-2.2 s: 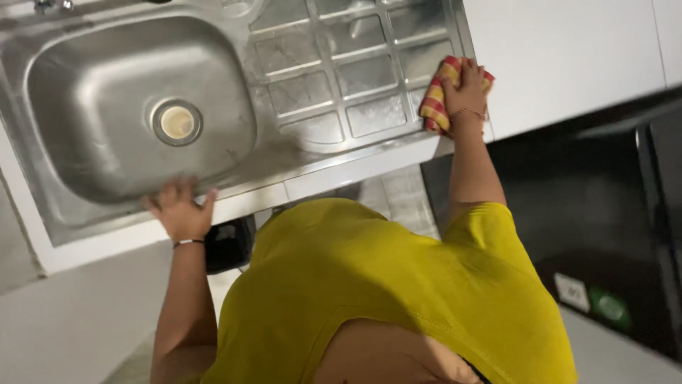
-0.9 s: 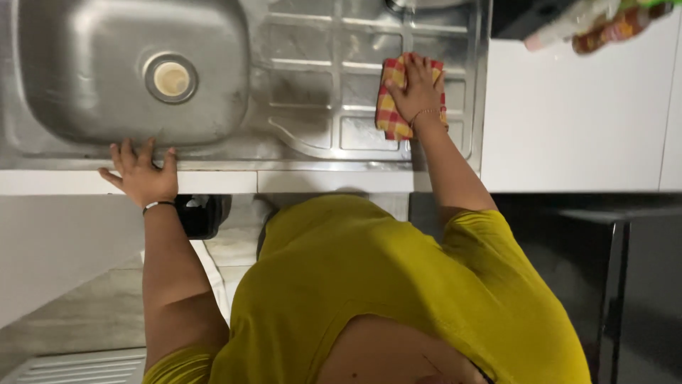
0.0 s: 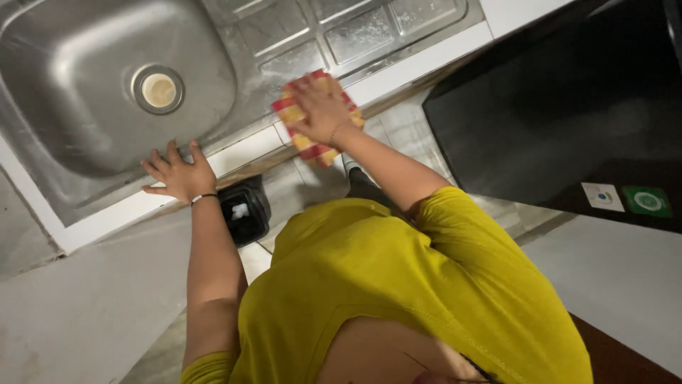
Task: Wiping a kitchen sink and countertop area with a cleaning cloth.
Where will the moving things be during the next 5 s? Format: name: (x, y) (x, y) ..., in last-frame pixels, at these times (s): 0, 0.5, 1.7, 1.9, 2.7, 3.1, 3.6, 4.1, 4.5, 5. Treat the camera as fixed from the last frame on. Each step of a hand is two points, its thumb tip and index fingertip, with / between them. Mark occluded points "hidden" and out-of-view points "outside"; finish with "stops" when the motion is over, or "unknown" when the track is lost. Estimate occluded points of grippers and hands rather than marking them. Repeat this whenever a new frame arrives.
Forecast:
red and yellow checkered cloth: (317, 116) (449, 39) (342, 4) outside outside outside (354, 9) outside outside (277, 28)
left hand: (195, 143)/(174, 143) (202, 146)/(181, 144) (202, 132)/(179, 130) (204, 131)/(181, 130) (207, 137)/(187, 136) (208, 132)/(186, 132) (217, 145)/(193, 145) (222, 154)/(200, 154) (219, 152)/(197, 154) (229, 146)/(207, 147)
right hand: (287, 123)/(291, 87) (433, 25)/outside (310, 8)/outside outside outside outside (325, 8)/outside outside outside (245, 40)/outside

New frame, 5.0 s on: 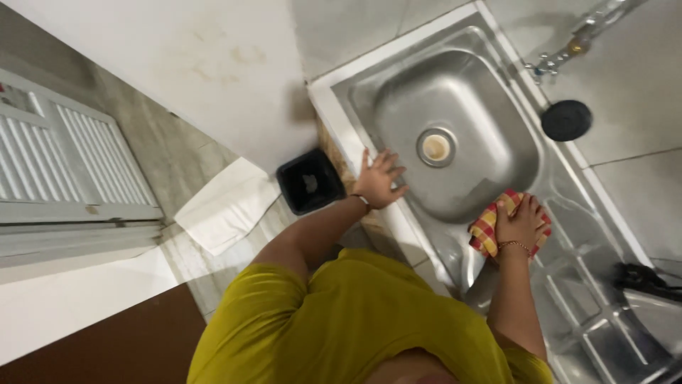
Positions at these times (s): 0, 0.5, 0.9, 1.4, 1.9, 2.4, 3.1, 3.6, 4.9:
red and yellow checkered cloth: (509, 226) (470, 279) (474, 276) (549, 264) (534, 261) (563, 255) (562, 252) (581, 275) (459, 363)
left hand: (407, 189)/(402, 170) (398, 207)/(401, 187) (398, 214)/(403, 195) (411, 240)/(416, 218) (415, 244)/(418, 222) (405, 247)/(408, 222) (406, 247)/(405, 223) (401, 244)/(401, 220) (417, 245)/(416, 220)
right hand: (497, 202)/(526, 196) (454, 257)/(486, 242) (463, 249)/(496, 245) (555, 244)/(586, 255) (529, 234)/(564, 232) (571, 232)/(595, 242) (567, 229)/(597, 232) (597, 251)/(618, 263) (457, 339)/(484, 339)

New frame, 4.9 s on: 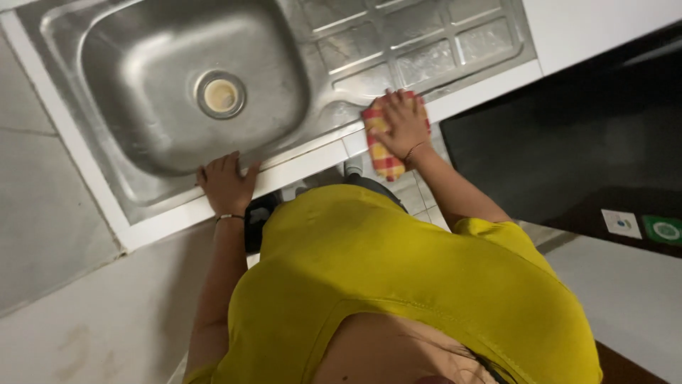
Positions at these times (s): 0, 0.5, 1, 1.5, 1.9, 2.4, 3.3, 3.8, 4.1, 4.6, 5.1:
red and yellow checkered cloth: (395, 133) (431, 123) (537, 42) (450, 68) (369, 79) (385, 30) outside (325, 7) (304, 37) outside outside
left hand: (260, 163)/(237, 156) (276, 163)/(254, 153) (286, 155)/(267, 147) (279, 160)/(261, 153) (271, 154)/(253, 144) (260, 144)/(242, 137) (271, 136)/(251, 129) (256, 148)/(236, 139) (243, 146)/(226, 138) (255, 131)/(237, 124) (279, 122)/(262, 115)
right hand: (369, 132)/(377, 98) (411, 114)/(423, 84) (528, 15)/(548, 0) (417, 76)/(413, 40) (336, 92)/(325, 57) (355, 14)/outside outside (297, 14)/outside (274, 40)/outside outside outside

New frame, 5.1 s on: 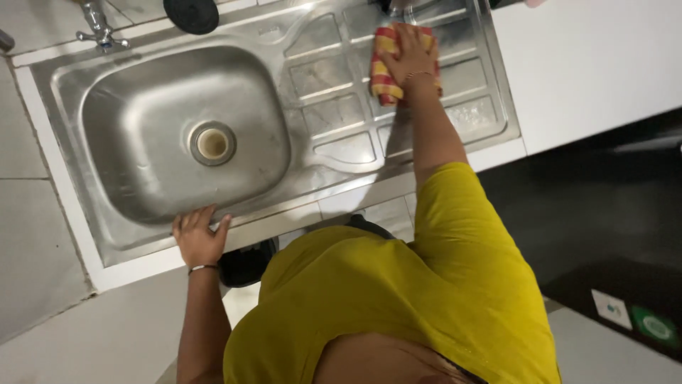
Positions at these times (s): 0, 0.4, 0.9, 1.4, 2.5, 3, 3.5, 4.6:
red and yellow checkered cloth: (405, 64) (452, 53) (449, 103) (411, 91) (392, 174) (388, 180) (403, 164) (419, 134)
left hand: (229, 217)/(214, 207) (222, 230)/(205, 220) (221, 237)/(206, 228) (227, 248)/(211, 239) (187, 233)/(176, 224) (191, 228)/(178, 220) (210, 235)/(193, 228) (212, 248)/(194, 238)
right hand: (380, 52)/(394, 24) (433, 35)/(456, 11) (426, 98)/(444, 66) (382, 92)/(392, 55) (372, 161)/(396, 141) (368, 165)/(392, 148) (381, 151)/(400, 127) (391, 131)/(404, 94)

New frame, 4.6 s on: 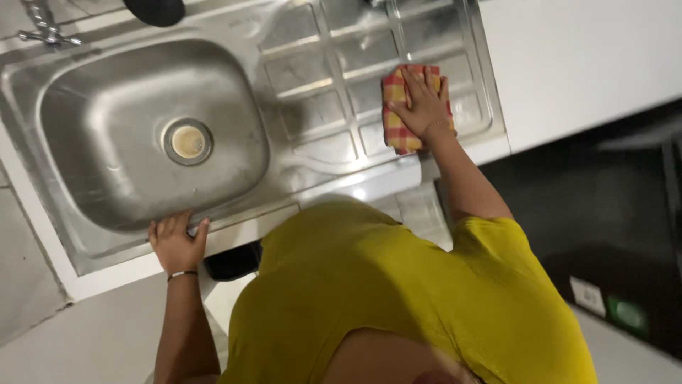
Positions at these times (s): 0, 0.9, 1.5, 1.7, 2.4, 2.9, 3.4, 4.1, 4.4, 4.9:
red and yellow checkered cloth: (417, 108) (358, 127) (339, 26) (341, 25) (352, 57) (307, 39) (331, 60) (339, 95) (320, 65) (327, 64)
left hand: (209, 220)/(191, 211) (216, 212)/(199, 206) (229, 201)/(208, 193) (227, 200)/(208, 190) (223, 201)/(205, 190) (216, 202)/(198, 192) (202, 199)/(186, 192) (205, 193)/(187, 187) (210, 195)/(193, 186) (210, 197)/(191, 188)
right hand: (389, 104)/(403, 67) (325, 124)/(340, 87) (309, 25)/outside (309, 23)/outside (316, 54)/(326, 21) (271, 39)/(292, 2) (298, 49)/(321, 20) (306, 84)/(325, 54) (285, 58)/(308, 26) (295, 59)/(314, 26)

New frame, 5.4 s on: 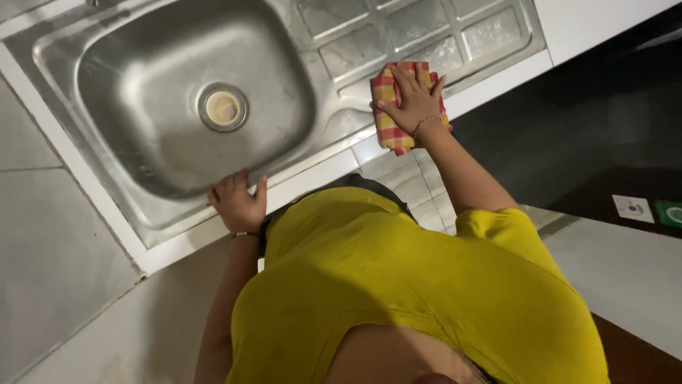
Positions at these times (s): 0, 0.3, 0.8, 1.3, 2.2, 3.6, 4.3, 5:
red and yellow checkered cloth: (408, 107) (368, 124) (345, 94) (393, 67) (425, 81) (422, 60) (479, 27) outside
left hand: (264, 178)/(245, 173) (263, 176)/(244, 172) (263, 174)/(245, 170) (260, 173)/(242, 166) (271, 170)/(255, 164) (250, 161)/(235, 156) (246, 148)/(233, 142) (246, 157)/(234, 151)
right hand: (375, 102)/(389, 65) (332, 127)/(344, 89) (307, 99)/(317, 57) (361, 58)/(384, 23) (394, 69)/(413, 36) (387, 72)/(387, 33) (453, 13)/outside outside

